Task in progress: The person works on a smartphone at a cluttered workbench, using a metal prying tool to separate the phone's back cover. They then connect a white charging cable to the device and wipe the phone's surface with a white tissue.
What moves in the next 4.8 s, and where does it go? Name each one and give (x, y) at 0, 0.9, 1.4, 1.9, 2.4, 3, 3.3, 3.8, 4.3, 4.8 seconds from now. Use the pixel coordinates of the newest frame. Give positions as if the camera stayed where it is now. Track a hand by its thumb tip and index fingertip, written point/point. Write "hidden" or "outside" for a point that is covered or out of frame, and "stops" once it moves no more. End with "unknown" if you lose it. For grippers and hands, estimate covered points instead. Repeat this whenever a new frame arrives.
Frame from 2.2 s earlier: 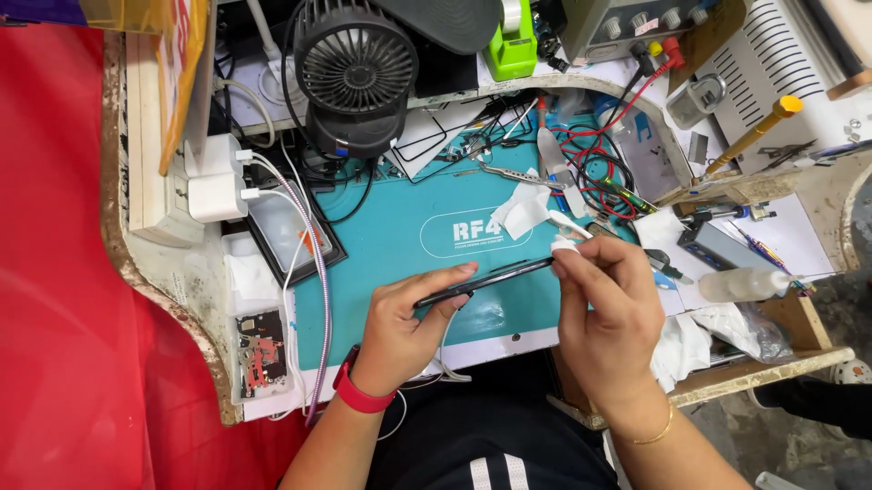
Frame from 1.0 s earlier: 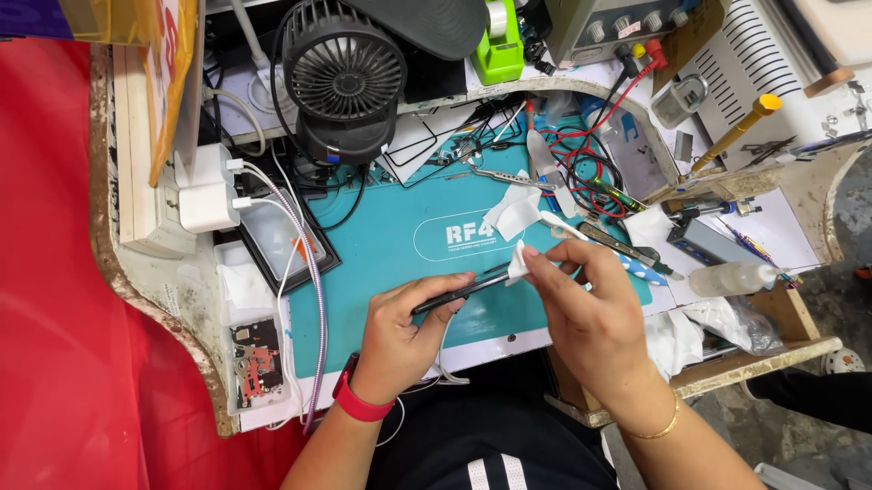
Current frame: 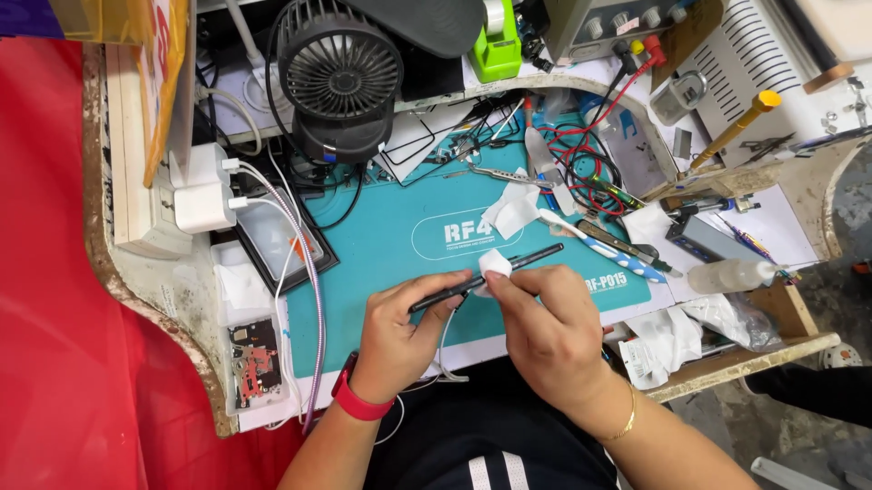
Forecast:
white tissue: (492, 267) (538, 246) (586, 284) (604, 279) (618, 292) (575, 305) (482, 310) (455, 309) stops
translucent squeeze bottle: (729, 276) (729, 276) (729, 276) (729, 276) (729, 276) (729, 276) (729, 276) (729, 276) (723, 282) (575, 293)
left hand: (460, 292)/(470, 278) (459, 291)/(467, 278) (458, 290)/(465, 275) (460, 293)/(465, 273) (460, 295)/(466, 274) (452, 291)/(420, 261) (447, 296)/(464, 287) (445, 292)/(449, 294) (440, 291)/(448, 295) (438, 288)/(449, 294)
right hand: (505, 280)/(489, 279) (553, 257)/(536, 255) (602, 277)/(595, 272) (656, 284)/(640, 261) (634, 326)/(658, 294) (584, 296)/(584, 298) (502, 301)/(504, 279) (588, 303)/(575, 291) (712, 282)/(761, 269) (592, 287)/(562, 268)

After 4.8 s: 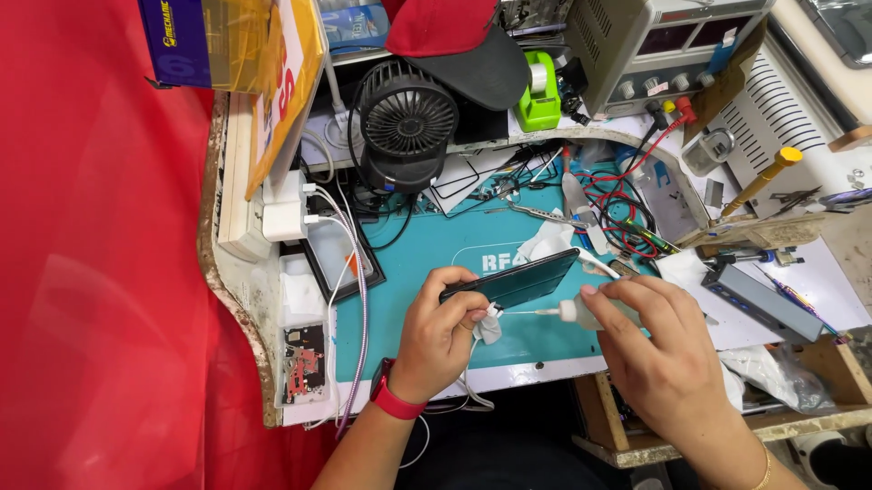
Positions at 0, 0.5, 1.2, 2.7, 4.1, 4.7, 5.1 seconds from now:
white tissue: (489, 325) (488, 325) (507, 329) (604, 268) (534, 280) (489, 287) (584, 255)
translucent squeeze bottle: (599, 312) (597, 307) (765, 324) (769, 317) stops
left hand: (475, 302)/(484, 309) (475, 303)/(485, 309) (475, 311)/(485, 312) (496, 316)/(482, 271) (495, 312)/(509, 296) (488, 310)/(506, 297) (497, 311)/(507, 292)
right hand: (617, 310)/(589, 289) (608, 302)/(584, 288) (746, 321)/(790, 315) (621, 262)/(634, 259) (538, 290)/(536, 290) (493, 319)/(477, 312) (585, 272)/(584, 269)

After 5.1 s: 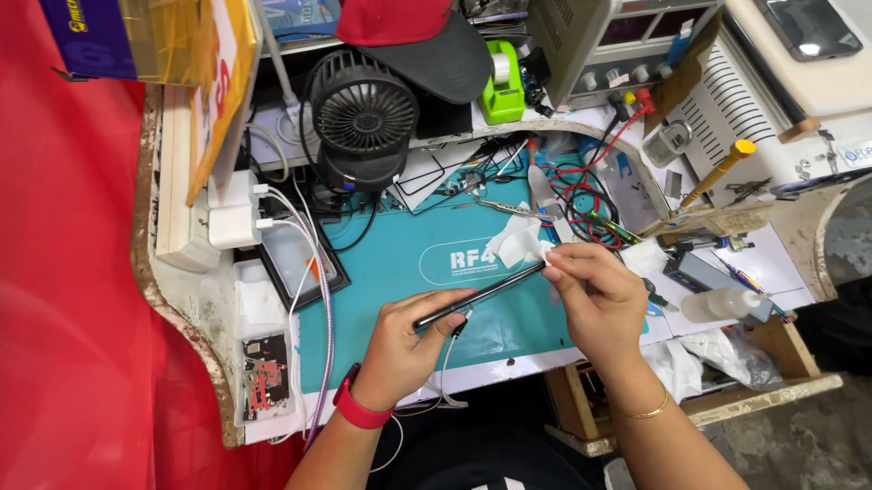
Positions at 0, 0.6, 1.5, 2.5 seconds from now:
black smartphone: (480, 295) (496, 324) (470, 324) (477, 314)
white tissue: (548, 253) (626, 304) (519, 365) (601, 279)
left hand: (463, 313)/(473, 292) (454, 391)/(483, 368) (468, 368)/(487, 352) (445, 319)/(450, 299)
right hand: (550, 268)/(549, 265) (648, 278)/(640, 264) (505, 382)/(505, 384) (559, 120)/(556, 148)

